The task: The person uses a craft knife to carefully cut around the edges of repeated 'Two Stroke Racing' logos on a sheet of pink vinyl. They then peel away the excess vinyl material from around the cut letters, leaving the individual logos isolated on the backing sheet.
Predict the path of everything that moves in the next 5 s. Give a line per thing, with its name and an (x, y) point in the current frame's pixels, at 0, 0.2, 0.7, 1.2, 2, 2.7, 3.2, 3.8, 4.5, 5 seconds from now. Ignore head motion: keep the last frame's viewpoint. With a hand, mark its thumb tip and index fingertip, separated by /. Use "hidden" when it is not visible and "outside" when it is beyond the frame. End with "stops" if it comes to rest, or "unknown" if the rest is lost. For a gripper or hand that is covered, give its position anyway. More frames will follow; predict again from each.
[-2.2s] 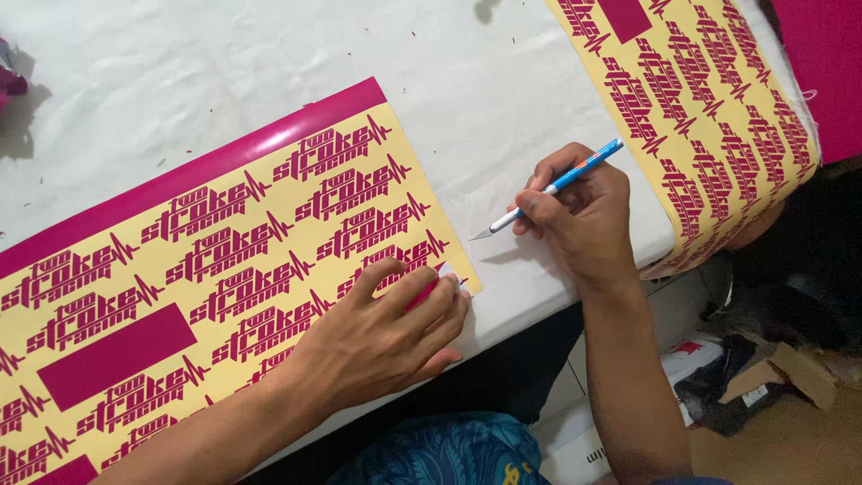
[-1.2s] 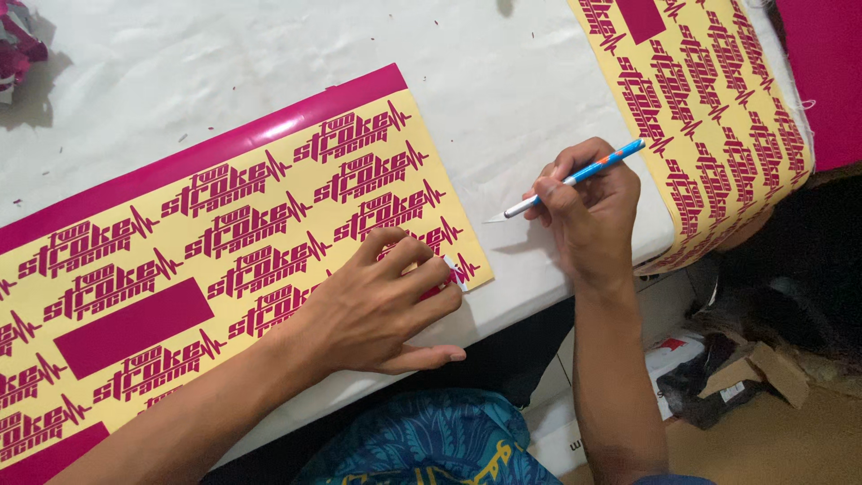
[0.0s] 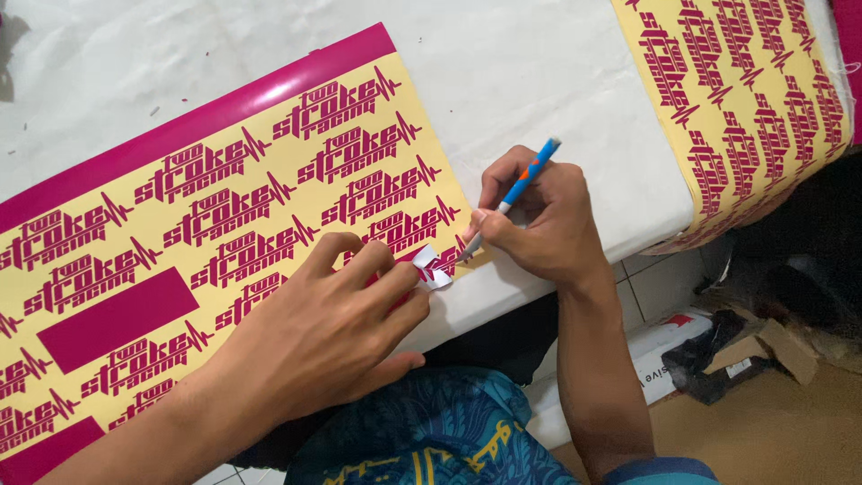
blue craft knife: (509, 201) (522, 197) (514, 197) (514, 198) (521, 192) (506, 204) (485, 204) (490, 199) (481, 200) (480, 200)
pink and white strip of excess vinyl: (428, 268) (424, 272) (411, 267) (414, 266) (411, 269) (402, 274) (399, 275) (398, 275) (392, 277) (390, 276)
left hand: (423, 363)/(408, 297) (412, 355)/(407, 300) (404, 362)/(395, 300) (404, 366)/(393, 300) (403, 375)/(391, 303) (401, 376)/(380, 306) (399, 377)/(379, 305) (398, 379)/(375, 306) (395, 380)/(366, 309) (393, 380)/(364, 308)
right hand: (477, 211)/(488, 206) (481, 207)/(505, 196) (472, 206)/(500, 201) (473, 208)/(497, 205) (482, 197)/(508, 191) (468, 212)/(489, 203) (451, 216)/(472, 205) (452, 210)/(474, 201) (453, 211)/(462, 200) (445, 210)/(459, 204)

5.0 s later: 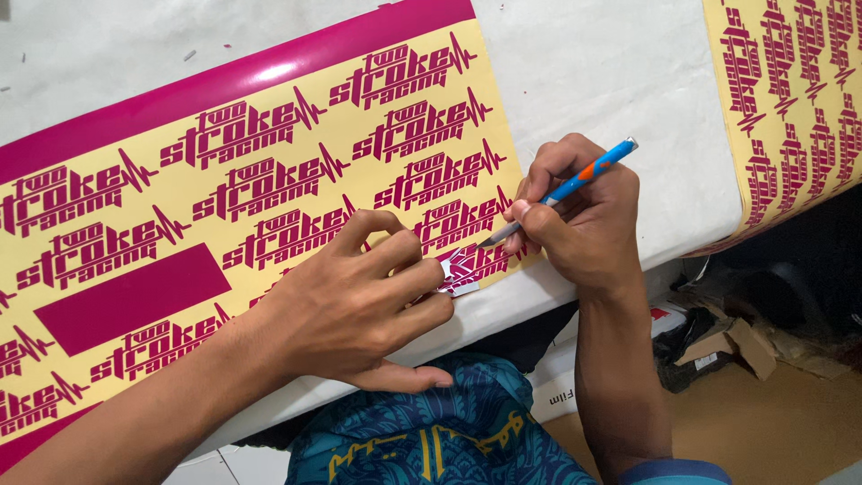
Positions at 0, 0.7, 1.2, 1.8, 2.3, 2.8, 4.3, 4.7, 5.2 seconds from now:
blue craft knife: (558, 195) (568, 204) (551, 217) (549, 221) (551, 214) (547, 224) stops
pink and white strip of excess vinyl: (458, 271) (453, 273) (452, 273) (451, 273) (446, 274) (443, 277) stops
left hand: (462, 382)/(427, 302) (454, 386)/(424, 303) (449, 385)/(418, 304) (446, 385)/(415, 299) (446, 384)/(409, 299) (443, 386)/(406, 299) (443, 386)/(400, 298) stops
right hand: (514, 202)/(534, 198) (524, 204)/(550, 200) (511, 218)/(532, 215) (509, 225)/(532, 222) (509, 220)/(532, 217) (503, 227)/(530, 225) (500, 228)/(524, 228) (504, 227)/(528, 224) (504, 226)/(531, 223)

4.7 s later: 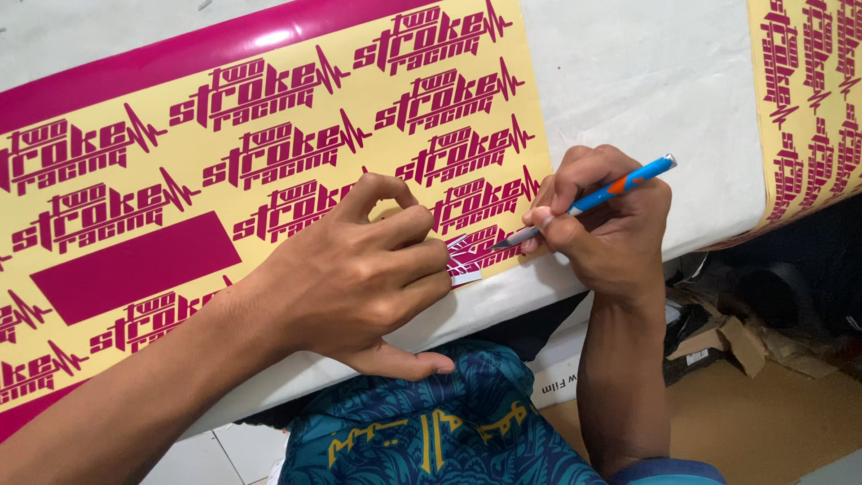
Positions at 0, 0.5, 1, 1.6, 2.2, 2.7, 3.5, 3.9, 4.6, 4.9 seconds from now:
blue craft knife: (582, 205) (584, 204) (593, 203) (581, 203) (587, 185) (573, 202) (565, 209) stops
pink and white strip of excess vinyl: (463, 259) (463, 259) (463, 259) (462, 260) (456, 263) (453, 264) (450, 264) stops
left hand: (464, 370)/(420, 279) (464, 370)/(417, 278) (460, 371)/(422, 277) (464, 377)/(421, 285) (455, 370)/(407, 285) (456, 368)/(409, 283) (458, 369)/(410, 284) (451, 370)/(394, 287) stops
right hand: (531, 208)/(558, 206) (531, 207)/(562, 205) (542, 205)/(575, 204) (531, 207)/(564, 202) (545, 183)/(566, 176) (525, 212)/(560, 198) (518, 215)/(547, 209) (519, 217)/(550, 210) (517, 220)/(546, 212) (513, 220)/(539, 216)

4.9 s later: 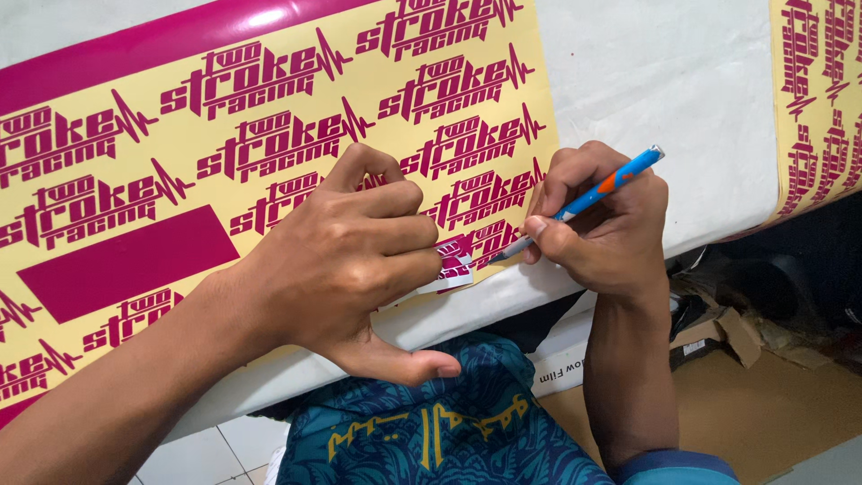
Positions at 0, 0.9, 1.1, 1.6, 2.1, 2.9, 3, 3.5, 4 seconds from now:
blue craft knife: (575, 207) (552, 222) (577, 207) (575, 202) (568, 200) (577, 190) (582, 191) (570, 189) (562, 207)
pink and white strip of excess vinyl: (453, 263) (452, 264) (457, 265) (437, 274) (423, 272) (418, 269) stops
left hand: (462, 369)/(399, 284) (462, 373)/(401, 286) (463, 380)/(407, 282) (421, 389)/(385, 293) (407, 385)/(358, 295) (398, 384)/(358, 290) (396, 385)/(352, 294) (396, 385)/(349, 293) (393, 383)/(336, 300)
right hand: (522, 214)/(550, 210) (500, 234)/(529, 228) (528, 218)/(557, 205) (533, 212)/(556, 199) (518, 200)/(546, 195) (527, 190)/(561, 189) (533, 191)/(566, 190) (524, 185)/(553, 186) (509, 218)/(548, 203)

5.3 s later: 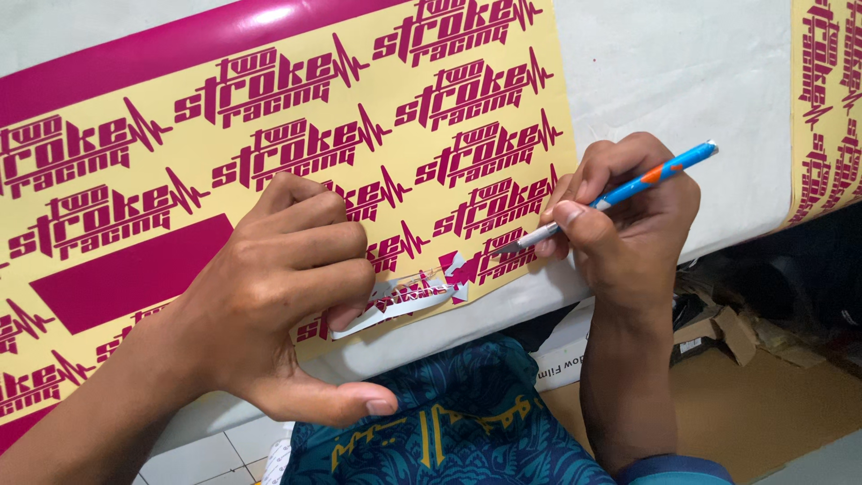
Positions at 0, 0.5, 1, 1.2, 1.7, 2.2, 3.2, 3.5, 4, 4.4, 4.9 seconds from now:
blue craft knife: (603, 202) (588, 220) (590, 222) (591, 222) (593, 220) (586, 226) (581, 228) (580, 230) (582, 228) (584, 233) (597, 237)
pink and white strip of excess vinyl: (408, 294) (398, 295) (408, 290) (412, 290) (409, 287) (393, 293) (380, 283) (379, 287) (378, 282) (374, 280) (384, 294)
left hand: (392, 406)/(333, 330) (397, 380)/(321, 324) (407, 295)/(318, 303) (401, 278)/(318, 300) (402, 281)/(313, 299) (385, 301)/(301, 304) (305, 334)/(290, 302) (294, 348)/(294, 310) (308, 305)/(283, 297) (302, 295)/(281, 293) (311, 311)/(284, 312)
right hand: (558, 204)/(588, 195) (545, 219)/(574, 213) (547, 219)/(578, 213) (549, 217)/(577, 211) (546, 220)/(579, 212) (531, 226)/(571, 219) (524, 228)/(560, 225) (524, 230)/(558, 227) (524, 228)/(558, 224) (524, 237)/(559, 234) (544, 247)/(575, 238)

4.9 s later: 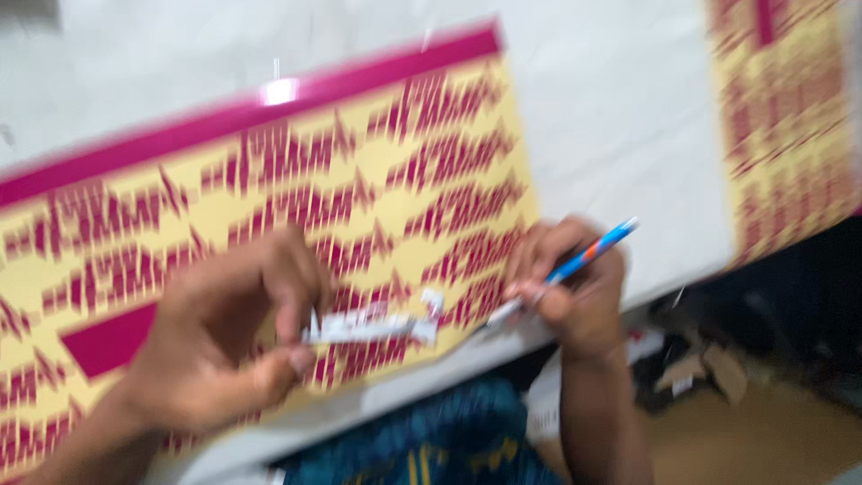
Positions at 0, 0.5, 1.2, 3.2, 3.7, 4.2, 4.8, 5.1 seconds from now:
blue craft knife: (558, 275) (554, 262) (547, 259) outside outside outside outside outside
yellow sheet with pink logos and pink border: (236, 296) (236, 296) (236, 296) (236, 296) (236, 296) (236, 296) (354, 221) (411, 203)
pink and white strip of excess vinyl: (374, 327) (362, 342) (190, 287) hidden hidden hidden hidden hidden
left hand: (312, 343)/(290, 345) (308, 369)/(272, 369) (81, 356)/(58, 343) unknown
right hand: (514, 284)/(540, 276) (522, 270)/(536, 255) (524, 260)/(536, 249) outside outside outside outside outside

